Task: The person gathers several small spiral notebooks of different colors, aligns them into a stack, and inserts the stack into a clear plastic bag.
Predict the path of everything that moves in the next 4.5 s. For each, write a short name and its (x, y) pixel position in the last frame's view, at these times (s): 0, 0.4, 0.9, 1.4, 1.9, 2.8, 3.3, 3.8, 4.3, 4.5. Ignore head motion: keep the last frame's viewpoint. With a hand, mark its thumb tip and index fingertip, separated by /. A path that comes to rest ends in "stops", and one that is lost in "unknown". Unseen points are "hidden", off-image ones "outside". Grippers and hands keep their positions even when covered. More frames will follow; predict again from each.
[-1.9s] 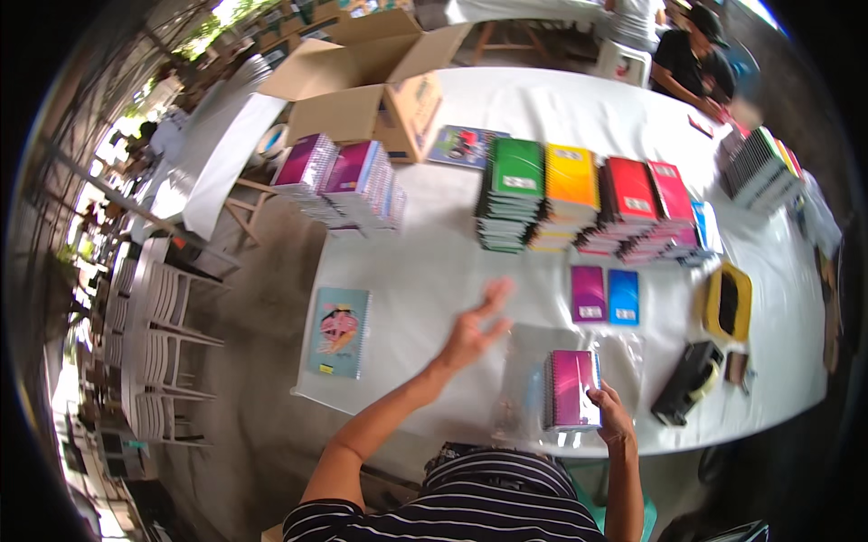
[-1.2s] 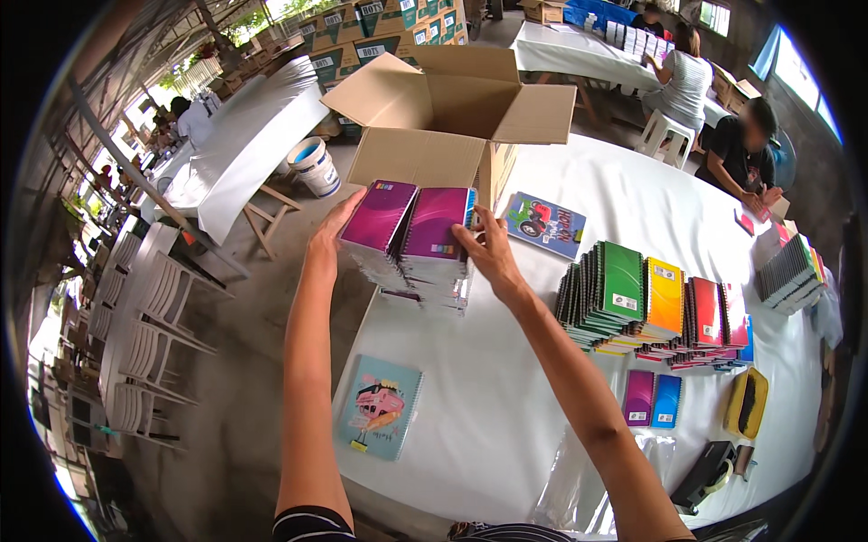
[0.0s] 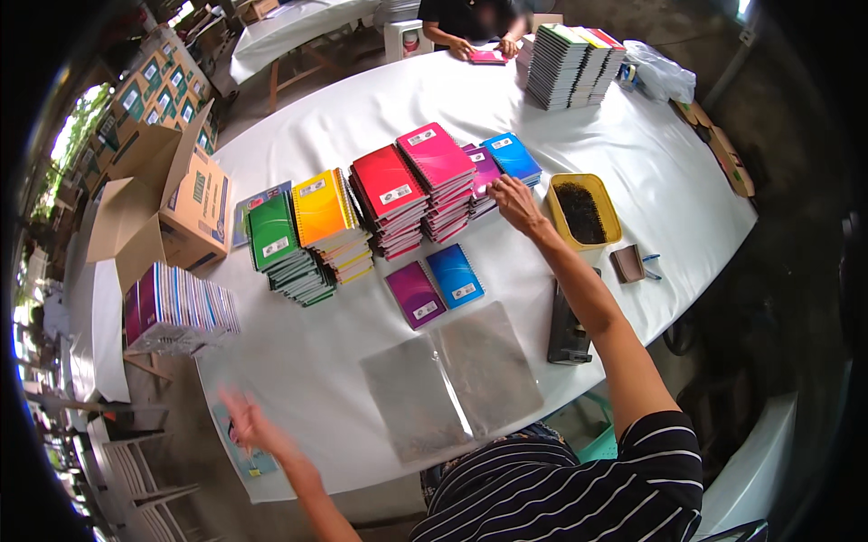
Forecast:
purple spiral notebook: (481, 167) (469, 274) (418, 253) hidden hidden hidden hidden hidden hidden hidden
pink spiral notebook: (435, 154) (435, 154) (437, 142) (430, 265) (425, 324) hidden hidden hidden hidden hidden
red spiral notebook: (388, 180) (388, 180) (388, 180) (379, 181) (388, 302) (377, 330) (360, 330) hidden hidden hidden
yellow spiral notebook: (321, 207) (321, 207) (321, 207) (321, 207) (321, 207) (329, 341) (311, 333) (349, 351) (361, 344) (368, 339)
green spiral notebook: (273, 230) (273, 230) (273, 230) (273, 230) (273, 230) (273, 230) (262, 233) (325, 310) (335, 300) (325, 301)
left hand: (251, 401)/(224, 385) (435, 264)/(466, 255) (396, 249)/(413, 236) (405, 270)/(420, 251) (367, 311)/(389, 295) (302, 338)/(332, 318) (270, 338)/(313, 312) (315, 327)/(331, 312) (317, 333)/(343, 309) (322, 324)/(345, 308)
right hand: (495, 195)/(489, 185) (509, 279)/(495, 271) (451, 140)/(465, 133) (386, 217)/(368, 209) (391, 251)/(373, 269) (312, 298)/(304, 310) (301, 253)/(273, 248) (350, 233)/(333, 205) (332, 272)/(331, 262) (305, 291)/(288, 284)

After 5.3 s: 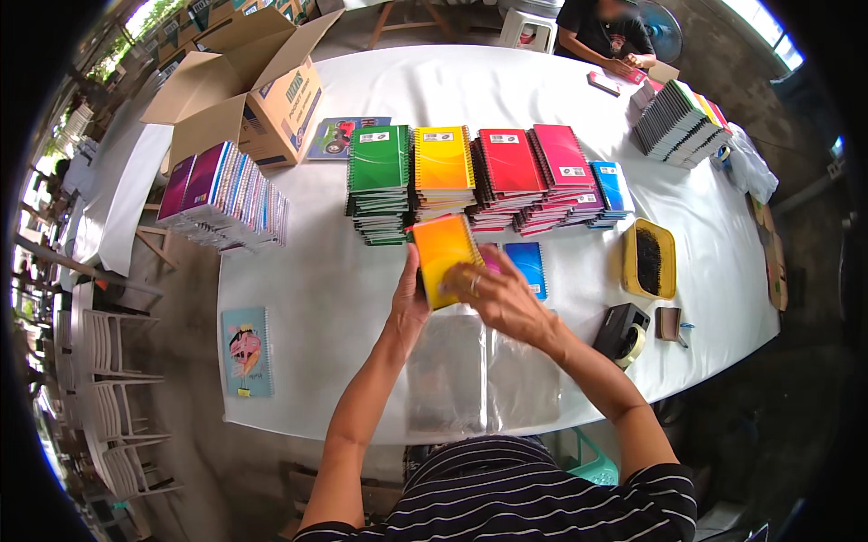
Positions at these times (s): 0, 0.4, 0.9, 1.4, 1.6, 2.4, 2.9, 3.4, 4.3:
yellow spiral notebook: (446, 259) (478, 265) (529, 259) hidden hidden hidden hidden hidden hidden
red spiral notebook: (510, 161) (512, 163) (500, 267) (470, 264) (440, 271) hidden hidden hidden hidden
pink spiral notebook: (562, 156) (562, 156) (565, 155) (508, 264) (475, 278) (444, 293) (499, 342) (529, 348) hidden
green spiral notebook: (378, 157) (378, 157) (378, 157) (378, 157) (378, 157) (407, 252) (495, 294) (517, 302) hidden
blue spiral notebook: (612, 187) (612, 187) (612, 187) (612, 187) (612, 187) (612, 187) (612, 187) (632, 184) (488, 398)
left hand: (413, 248)/(439, 240) (441, 245)/(467, 239) (470, 247)/(484, 238) (455, 253)/(480, 246) (445, 266)/(460, 259) (396, 274)/(431, 268) (456, 287)/(481, 283) (483, 303)/(507, 295) (488, 406)/(458, 344)
right hand: (475, 283)/(456, 269) (529, 202)/(515, 181) (573, 157)/(592, 154) (526, 267)/(537, 261) (494, 258)/(507, 234) (457, 228)/(439, 220) (614, 195)/(621, 189) (649, 178)/(642, 169) (492, 411)/(508, 362)

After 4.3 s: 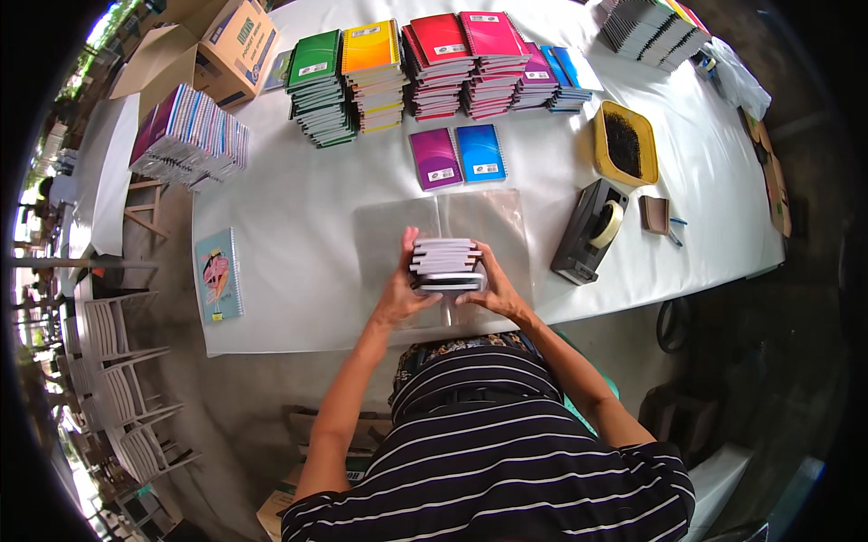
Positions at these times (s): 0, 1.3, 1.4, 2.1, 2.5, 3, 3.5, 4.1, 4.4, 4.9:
blue spiral notebook: (446, 286) (442, 249) (440, 249) (445, 249) (445, 249) (439, 247) (449, 249) (443, 252) stops
clear plastic wrapper: (443, 257) (443, 257) (443, 257) (447, 259) (446, 257) (427, 265) stops
left hand: (446, 293)/(405, 225) (423, 249)/(423, 253) (423, 250)/(424, 253) (425, 247)/(415, 260) (425, 248)/(416, 243) (429, 249)/(421, 220) (437, 252)/(411, 228) (429, 250)/(405, 228) (430, 252)/(408, 236) (388, 308)/(372, 289)
right hand: (452, 301)/(466, 244) (450, 248)/(461, 241) (450, 248)/(461, 241) (517, 259)/(533, 259) (528, 261)/(535, 260) (454, 265)/(455, 257) (476, 268)/(461, 261) (426, 222)/(441, 216) (461, 230)/(450, 218) (461, 275)/(444, 270)

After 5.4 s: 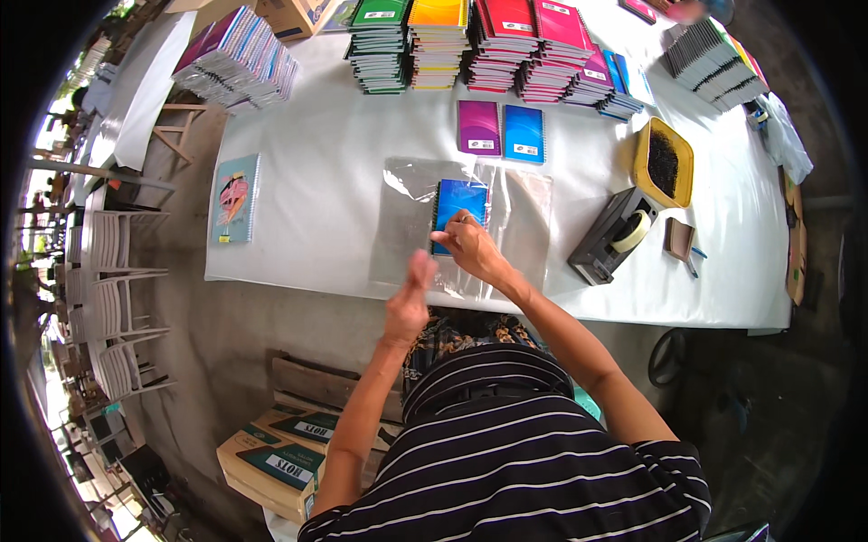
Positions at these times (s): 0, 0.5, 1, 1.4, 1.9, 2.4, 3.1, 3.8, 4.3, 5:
clear plastic wrapper: (441, 228) (448, 226) (451, 224) (457, 229) (457, 231) (458, 229) (458, 230) (457, 235) (465, 228) (463, 222)
left hand: (423, 285)/(432, 260) (419, 183)/(442, 158) (447, 215)/(471, 211) (448, 214)/(469, 214) (453, 214)/(473, 213) (474, 207)/(515, 184) (465, 204)/(524, 185) (468, 211)/(523, 173) (457, 191)/(443, 145) (431, 235)/(461, 215)
right hand: (445, 242)/(450, 240) (439, 237)/(444, 238) (444, 244)/(450, 243) (487, 256)/(465, 231) (491, 261)/(455, 238) (484, 251)/(463, 230) (618, 279)/(614, 273) (461, 223)/(478, 224) (466, 222)/(498, 211) (488, 254)/(492, 212)

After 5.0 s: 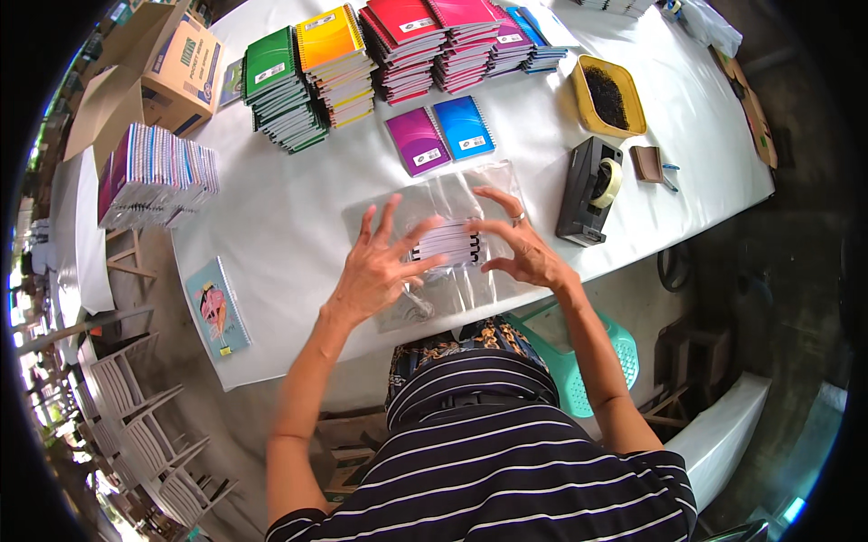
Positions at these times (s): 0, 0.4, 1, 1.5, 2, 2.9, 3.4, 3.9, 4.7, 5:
left hand: (419, 274)/(441, 247) (418, 285)/(419, 259) (427, 276)/(428, 248) (427, 280)/(421, 251) (434, 260)/(438, 242) (429, 265)/(447, 224) (424, 264)/(444, 230) (429, 262)/(449, 229) (432, 261)/(449, 225) (459, 248)/(469, 208)
right hand: (481, 269)/(468, 230) (472, 283)/(470, 249) (456, 287)/(462, 249) (454, 278)/(456, 246) (453, 259)/(456, 246) (461, 241)/(445, 232) (585, 216)/(586, 222) (592, 247)/(583, 247) (451, 260)/(447, 272) (459, 259)/(457, 269)

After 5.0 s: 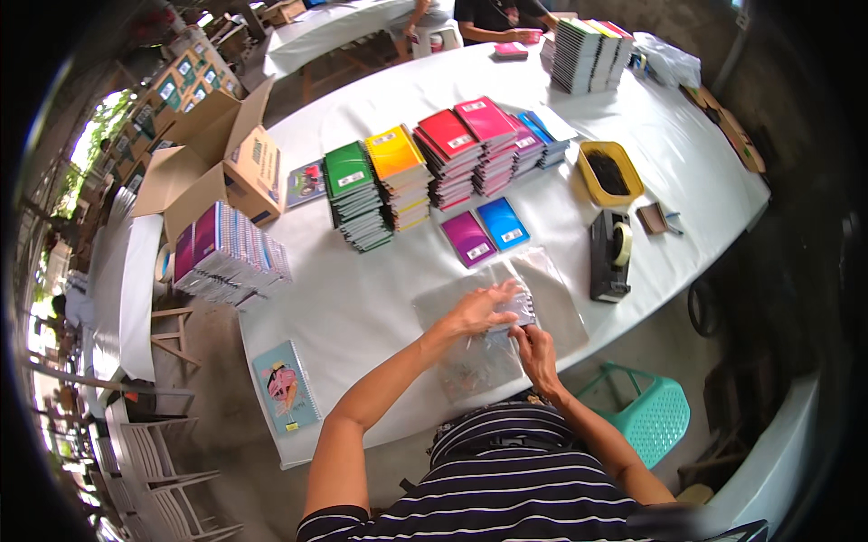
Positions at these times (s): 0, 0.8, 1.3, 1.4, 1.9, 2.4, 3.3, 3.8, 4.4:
stack of assorted spiral notebooks: (511, 310) (507, 303) (496, 304) stops
clear plastic wrapper: (511, 310) (507, 303) (496, 307) stops
left hand: (515, 318)/(517, 286) (485, 328)/(464, 281) (475, 296)/(455, 260) (468, 291)/(463, 260) (448, 303)/(427, 270) (474, 340)/(476, 313) (480, 330)/(488, 308) stops
right hand: (516, 327)/(514, 339) (521, 317)/(533, 289) (531, 324)/(513, 290) (535, 316)/(523, 306) (522, 329)/(518, 308) (502, 333)/(506, 328) (507, 328)/(508, 320) (501, 265)/(490, 252) (521, 323)/(515, 300)

